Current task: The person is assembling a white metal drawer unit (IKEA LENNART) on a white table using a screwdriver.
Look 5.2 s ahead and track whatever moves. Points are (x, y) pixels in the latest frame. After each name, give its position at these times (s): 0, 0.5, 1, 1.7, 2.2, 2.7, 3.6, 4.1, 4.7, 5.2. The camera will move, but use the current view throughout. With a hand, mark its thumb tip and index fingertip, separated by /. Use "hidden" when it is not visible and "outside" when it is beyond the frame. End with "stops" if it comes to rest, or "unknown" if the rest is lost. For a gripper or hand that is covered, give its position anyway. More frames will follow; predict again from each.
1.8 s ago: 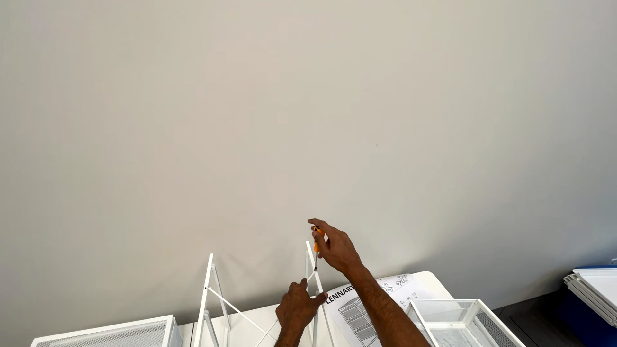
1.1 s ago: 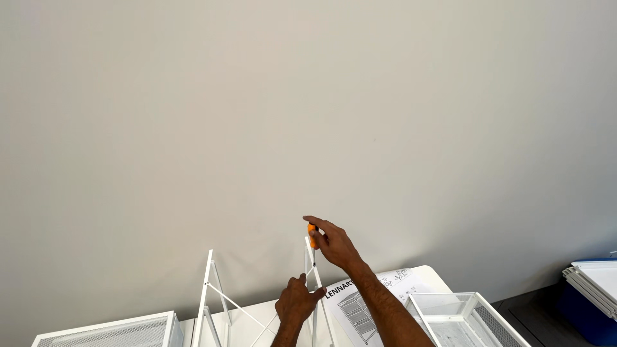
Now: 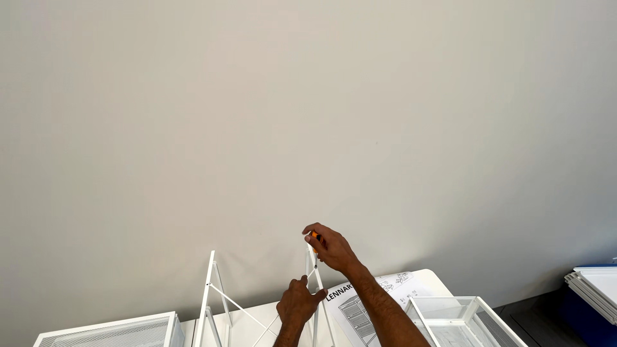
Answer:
right hand: (311, 235)/(306, 233) (312, 233)/(317, 232) (312, 233)/(319, 230) (314, 231)/(313, 230) (309, 234)/(313, 230) (309, 234)/(315, 231) (317, 231)/(309, 227) (309, 232)/(302, 231) (309, 230)/(318, 227) (310, 234)/(306, 228)

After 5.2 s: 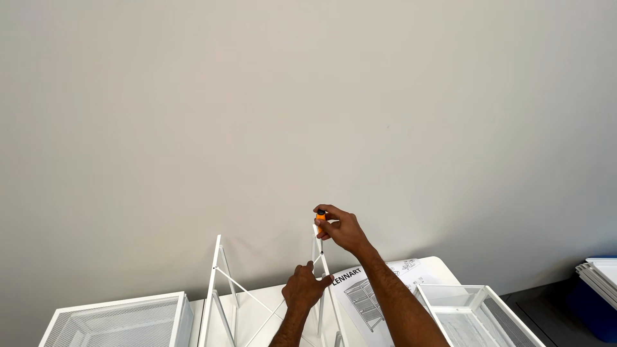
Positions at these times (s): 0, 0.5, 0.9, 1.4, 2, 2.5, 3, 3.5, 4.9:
orange-handled screwdriver: (321, 225) (329, 231) (329, 230) (325, 230) (324, 228) (327, 228) (336, 231) (406, 316) outside
left hand: (332, 277)/(313, 269) (332, 276)/(312, 267) (332, 276)/(314, 271) (332, 277)/(313, 270) (332, 278)/(314, 274) (332, 277)/(312, 268) (332, 279)/(311, 269) (345, 295)/(338, 277) outside
right hand: (317, 220)/(314, 214) (326, 216)/(327, 212) (324, 222)/(325, 216) (324, 219)/(314, 211) (320, 220)/(317, 212) (326, 218)/(321, 212) (331, 224)/(338, 219) (428, 309)/(427, 304) outside

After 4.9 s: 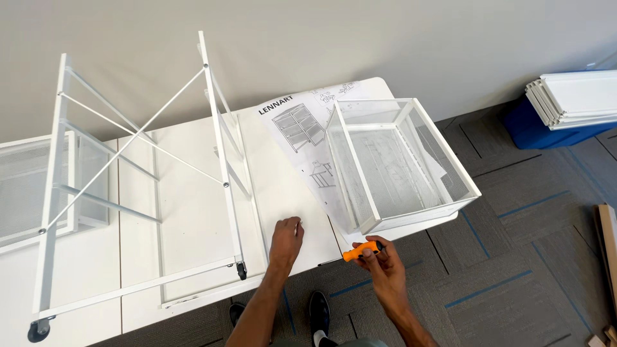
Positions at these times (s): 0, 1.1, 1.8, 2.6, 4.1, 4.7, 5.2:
orange-handled screwdriver: (359, 252) (191, 344) (159, 339) (203, 182) (50, 50) (43, 55) (15, 52)
small metal screw: hidden outside outside (147, 190) (27, 82) (28, 89) (23, 89)
left hand: (298, 229)/(301, 226) outside outside (40, 186)/(35, 169) (106, 101)/(109, 112) stops
right hand: (366, 251)/(365, 240) (215, 345)/(216, 322) (182, 340)/(187, 316) (228, 180)/(220, 168) (42, 34)/(60, 21) (32, 43)/(48, 30) (0, 44)/(4, 26)

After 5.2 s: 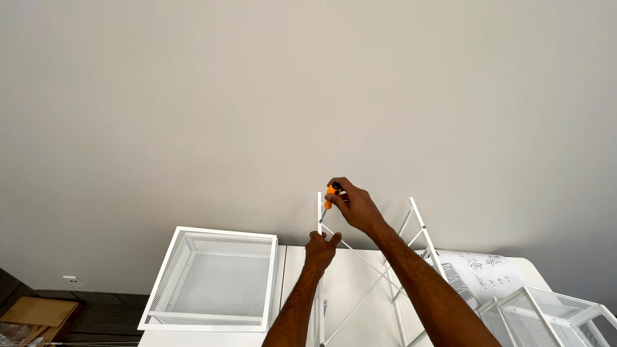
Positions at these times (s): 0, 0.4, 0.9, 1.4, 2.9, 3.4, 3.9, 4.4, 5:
right hand: (328, 194)/(330, 184) (319, 186)/(332, 181) (317, 188)/(315, 191) (313, 178)/(321, 185) (321, 188)/(312, 183) (317, 185)/(311, 180) (322, 188)/(315, 185) stops

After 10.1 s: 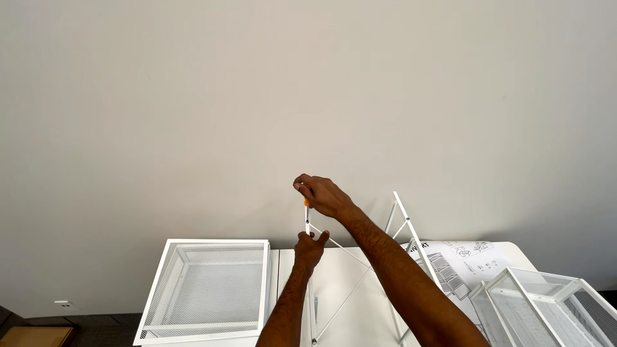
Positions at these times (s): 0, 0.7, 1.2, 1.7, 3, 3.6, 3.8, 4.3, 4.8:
right hand: (300, 186)/(295, 185) (303, 187)/(301, 182) (309, 191)/(299, 184) (311, 189)/(304, 177) (307, 187)/(300, 183) (307, 188)/(301, 178) (311, 186)/(303, 174) (301, 188)/(304, 184) (306, 192)/(298, 182)

